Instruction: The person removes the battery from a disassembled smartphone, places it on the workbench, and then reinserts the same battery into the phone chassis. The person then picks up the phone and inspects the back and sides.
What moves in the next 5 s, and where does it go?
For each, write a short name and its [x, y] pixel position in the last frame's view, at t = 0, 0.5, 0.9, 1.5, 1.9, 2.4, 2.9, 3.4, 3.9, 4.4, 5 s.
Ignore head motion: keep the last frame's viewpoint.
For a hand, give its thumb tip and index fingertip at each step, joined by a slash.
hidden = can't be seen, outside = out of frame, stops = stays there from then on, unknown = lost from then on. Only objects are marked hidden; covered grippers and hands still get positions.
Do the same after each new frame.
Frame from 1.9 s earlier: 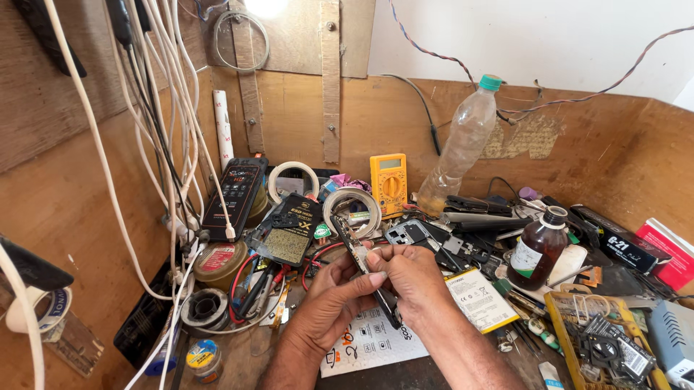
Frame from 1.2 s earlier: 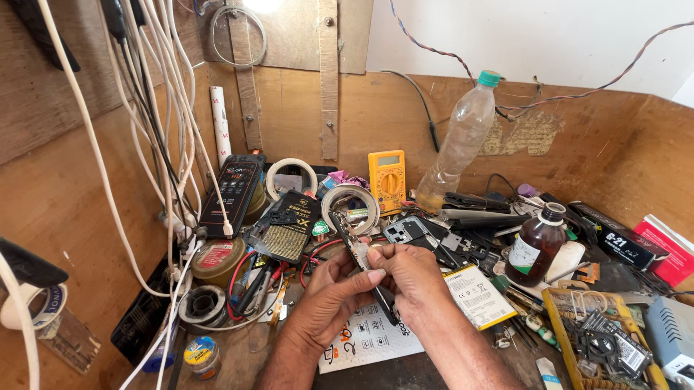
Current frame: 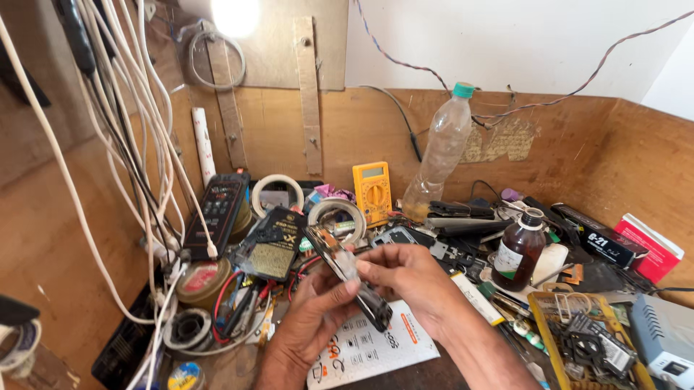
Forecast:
disassembled black smartphone: [348, 276] [346, 272] [353, 270] [353, 263] [353, 263] [354, 263] [352, 263] [349, 267] [349, 266] [356, 261] [359, 253]
left hand: [353, 285]/[353, 252] [354, 281]/[351, 246] [357, 280]/[358, 243] [358, 266]/[357, 240] [357, 265]/[359, 244] [359, 263]/[360, 239] [357, 264]/[358, 243] [355, 270]/[355, 245] [356, 270]/[356, 242] [362, 267]/[359, 236] [367, 264]/[365, 224]
right hand: [361, 267]/[356, 268] [371, 274]/[367, 268] [365, 287]/[367, 281] [362, 271]/[364, 274] [363, 272]/[362, 270] [366, 273]/[366, 271] [358, 268]/[357, 271] [359, 271]/[359, 275] [363, 268]/[361, 271] [370, 263]/[368, 260] [367, 267]/[370, 261]

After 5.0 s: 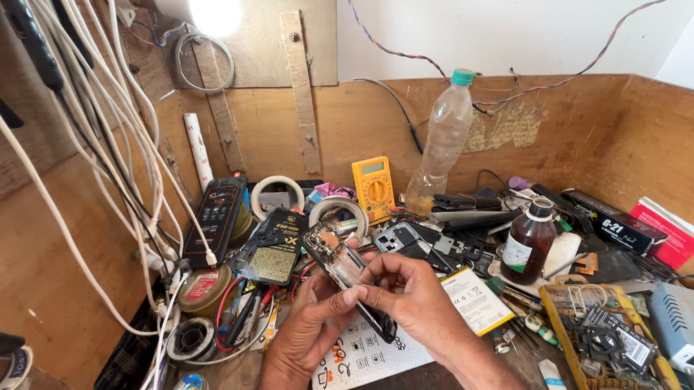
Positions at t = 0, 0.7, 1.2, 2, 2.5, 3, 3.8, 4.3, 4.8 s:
left hand: [354, 294]/[355, 246] [359, 293]/[360, 254] [350, 283]/[351, 253] [348, 285]/[348, 252] [350, 289]/[352, 255] [349, 287]/[353, 258] [349, 288]/[355, 262] stops
right hand: [357, 293]/[360, 285] [348, 267]/[351, 273] [349, 255]/[348, 263] [362, 254]/[363, 265] [364, 293]/[367, 267] [369, 289]/[374, 289] [373, 285]/[374, 287] [373, 288]/[374, 288] [371, 291]/[379, 289]

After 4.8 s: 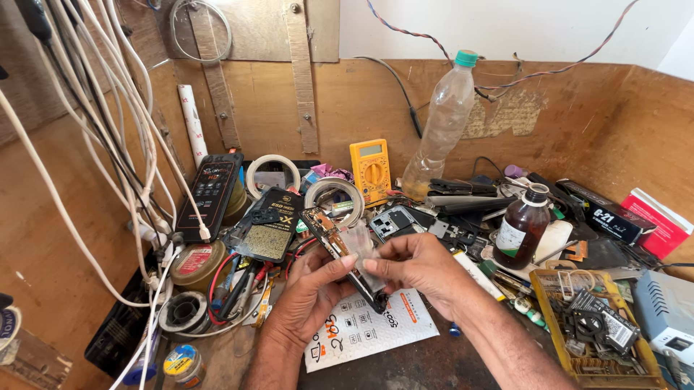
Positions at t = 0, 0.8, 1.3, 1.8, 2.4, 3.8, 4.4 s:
right hand: [366, 266]/[373, 265] [367, 263]/[374, 271] [365, 264]/[372, 273] [389, 253]/[391, 262] [411, 239]/[398, 247] [346, 244]/[355, 233] [386, 238]/[396, 221]

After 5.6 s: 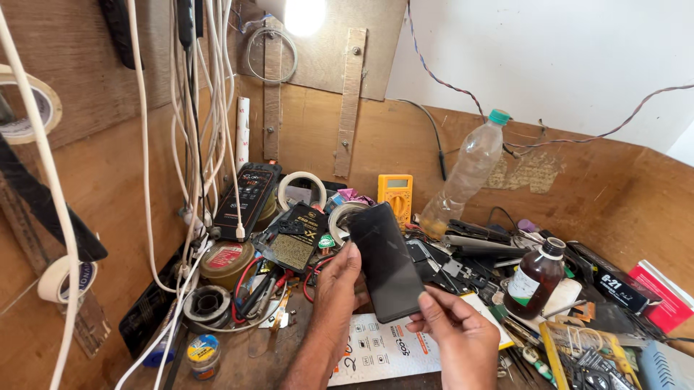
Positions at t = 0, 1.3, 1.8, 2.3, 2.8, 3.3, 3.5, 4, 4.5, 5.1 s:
disassembled black smartphone: [386, 262] [387, 262] [367, 278] [418, 285] [433, 261] [361, 224] [353, 226] [357, 227] [359, 235] [355, 237]
left hand: [353, 247]/[368, 239] [369, 250]/[366, 237] [349, 269]/[344, 260] [385, 282]/[354, 223] [403, 303]/[423, 235] [378, 225]/[371, 227] [370, 222]/[363, 225] [374, 222]/[360, 227] [374, 224]/[358, 226] [378, 226]/[352, 224]
right hand: [426, 298]/[423, 288] [433, 293]/[422, 288] [404, 312]/[398, 308] [465, 269]/[459, 282] [465, 214]/[456, 235] [414, 286]/[416, 293] [412, 285]/[419, 290] [400, 279]/[409, 285] [398, 282]/[401, 277] [377, 287]/[385, 274]

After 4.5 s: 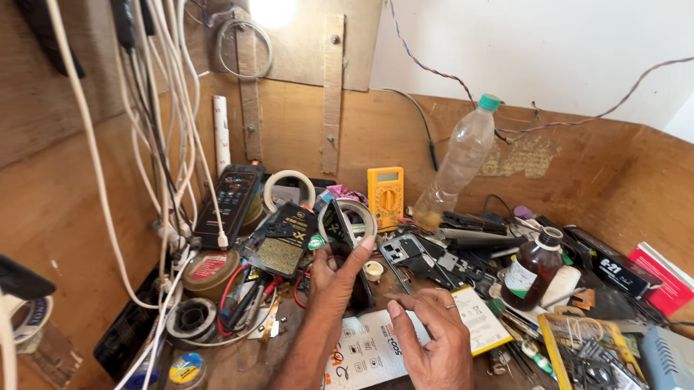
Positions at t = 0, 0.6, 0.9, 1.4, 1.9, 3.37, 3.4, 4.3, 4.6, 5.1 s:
disassembled black smartphone: [350, 253] [346, 257] [348, 256] [335, 252] [345, 259] [337, 256] [337, 256] [337, 255] [316, 244] [328, 221]
left hand: [365, 243]/[350, 242] [370, 247]/[343, 241] [367, 244]/[341, 241] [342, 234]/[336, 235] [360, 246]/[334, 241] [331, 232]/[337, 240] [331, 231]/[337, 239] [339, 237]/[333, 236] [316, 220]/[320, 224] [342, 241]/[343, 244]
right hand: [395, 308]/[398, 300] [372, 312]/[380, 296] [376, 310]/[383, 296] [376, 317]/[384, 306] [389, 299]/[389, 287] [363, 293]/[366, 279] [362, 292]/[366, 278] [376, 283]/[380, 271] [368, 311]/[375, 305] [273, 264]/[285, 249]

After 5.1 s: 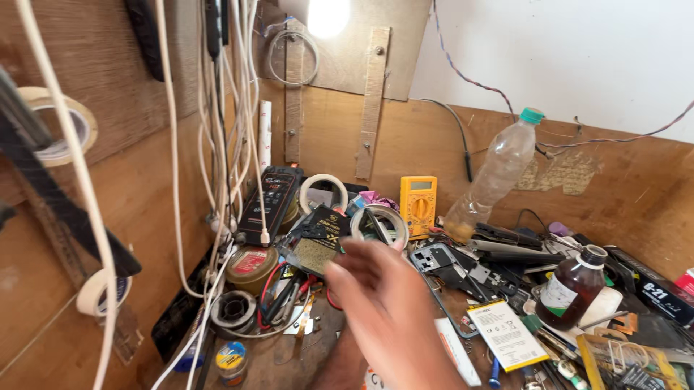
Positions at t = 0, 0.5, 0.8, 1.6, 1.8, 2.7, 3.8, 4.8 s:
disassembled black smartphone: [377, 230] [371, 231] [367, 232] [365, 236] [373, 267] [373, 267] [355, 248] hidden
black and gold Super X packet: [319, 241] [319, 241] [319, 241] [319, 241] [319, 241] [319, 241] [303, 238] [309, 215]
small black plastic phone part: [313, 230] [313, 230] [300, 226] [300, 219] [340, 169] hidden hidden hidden
left hand: [392, 250]/[390, 253] [384, 250]/[377, 256] [385, 247]/[379, 252] [377, 243]/[373, 250] [375, 244]/[373, 252] [373, 241]/[374, 249] [377, 257]/[372, 252] [373, 253]/[373, 254]
right hand: [339, 269]/[344, 255] [321, 219]/[327, 210] [304, 236]/[297, 212] [286, 228]/[295, 218] [336, 186]/[342, 180] [423, 231]/[440, 231] [292, 247]/[302, 255] [302, 230]/[318, 208]

